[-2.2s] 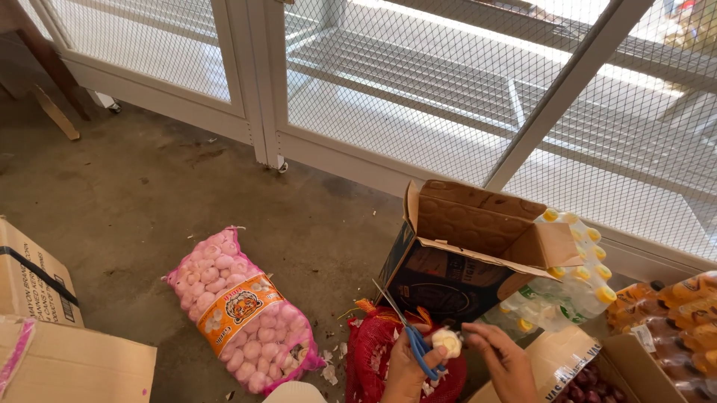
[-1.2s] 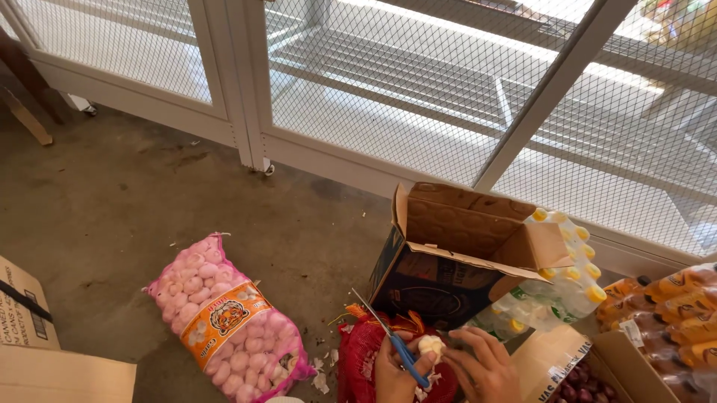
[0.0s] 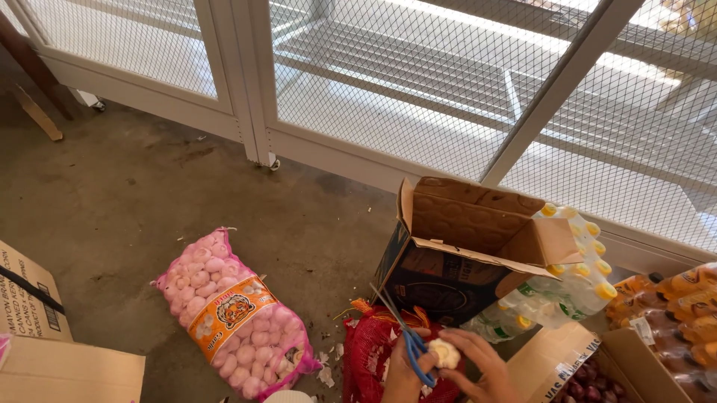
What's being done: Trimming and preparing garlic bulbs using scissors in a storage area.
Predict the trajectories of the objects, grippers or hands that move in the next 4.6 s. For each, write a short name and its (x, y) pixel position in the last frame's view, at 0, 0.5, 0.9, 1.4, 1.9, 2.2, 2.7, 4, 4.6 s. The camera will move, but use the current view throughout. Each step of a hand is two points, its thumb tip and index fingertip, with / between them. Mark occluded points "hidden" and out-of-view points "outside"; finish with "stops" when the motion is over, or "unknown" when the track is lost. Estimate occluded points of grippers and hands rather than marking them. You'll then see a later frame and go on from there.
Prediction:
blue-handled scissors: (408, 335) (419, 341) (411, 334) (421, 337) (415, 331) (438, 345) (445, 349) (454, 348) (455, 352)
white garlic bulb: (444, 354) (447, 352) (453, 344) (449, 353) (451, 343) (477, 319) (486, 318) (491, 312) (495, 311)
left hand: (432, 352)/(425, 333) (439, 345)/(436, 338) (434, 345)/(422, 335) (436, 350)/(425, 342) (438, 343)/(424, 331) (443, 373)/(435, 342) (431, 374)/(433, 339) (451, 380)/(444, 345) (450, 379)/(445, 348)
right hand: (442, 371)/(443, 334) (439, 366)/(444, 335) (449, 359)/(456, 328) (449, 367)/(449, 334) (459, 352)/(448, 325) (488, 327)/(476, 300) (499, 325)/(487, 298) (503, 319)/(497, 295) (503, 316)/(496, 291)

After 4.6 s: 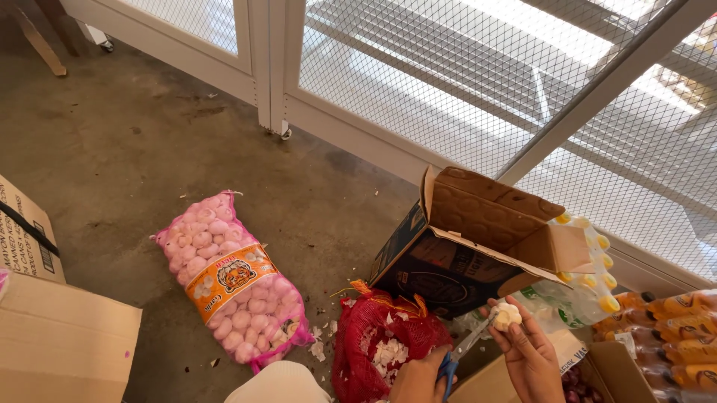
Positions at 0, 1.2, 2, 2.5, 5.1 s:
blue-handled scissors: (459, 351) (458, 343) (459, 353) (461, 354) (457, 325)
white garlic bulb: (505, 317) (498, 319) (516, 344) (521, 343) hidden
left hand: (451, 378)/(449, 346) (446, 371)/(445, 332) (438, 376)/(444, 334) (439, 372)/(446, 333) (457, 363)/(463, 344)
right hand: (515, 324)/(508, 298) (514, 322)/(503, 299) (527, 319)/(500, 339) (532, 319)/(503, 337) (420, 366)/(410, 358)

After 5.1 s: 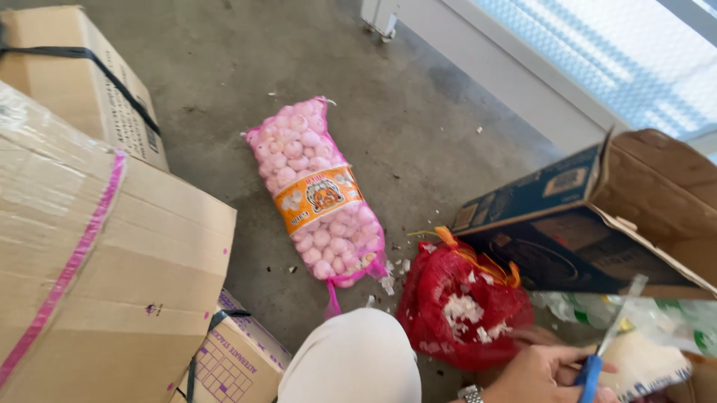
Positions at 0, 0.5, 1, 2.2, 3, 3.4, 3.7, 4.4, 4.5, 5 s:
blue-handled scissors: (599, 353) (542, 296) (496, 250) (570, 376) (563, 373) (579, 375) (563, 378) (555, 369) (557, 368) (571, 391)
white garlic bulb: hidden hidden hidden (624, 361) (626, 363) (621, 356) (640, 366) (650, 374) (650, 374) (652, 368)
right hand: (500, 357)/(490, 345) (360, 248)/(359, 245) (368, 258)/(364, 248) (643, 360)/(627, 344) (646, 374)/(623, 334) (660, 365)/(614, 338) (682, 369)/(623, 344) (696, 376)/(644, 351) (696, 376)/(644, 351) (698, 374)/(650, 347)

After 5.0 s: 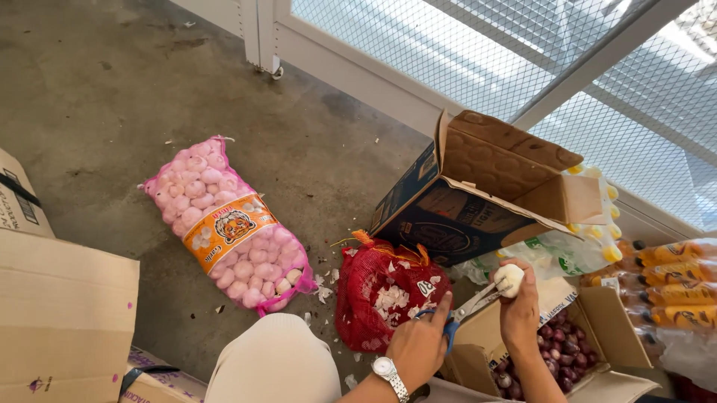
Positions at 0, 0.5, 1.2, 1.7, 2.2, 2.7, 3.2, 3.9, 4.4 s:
blue-handled scissors: (457, 317) (455, 317) (466, 330) (447, 310) (455, 318) (467, 323) (442, 314) (438, 311) (437, 299)
white garlic bulb: (509, 280) (507, 281) (499, 280) (472, 287) (473, 286) (481, 288) (471, 293) (477, 285) (486, 294)
left hand: (443, 337)/(445, 290) (438, 338)/(441, 294) (467, 343)/(478, 349) (450, 337)/(439, 289) (462, 336)/(463, 334) (476, 343)/(485, 336) (434, 327)/(434, 293) (445, 330)/(444, 303) (447, 315)/(444, 307)
right hand: (533, 273)/(506, 265) (530, 274)/(503, 265) (516, 266)/(484, 270) (492, 279)/(469, 276) (490, 272)/(464, 276) (496, 271)/(465, 282) (488, 281)/(465, 283) (470, 288)/(473, 274) (476, 305)/(490, 281)

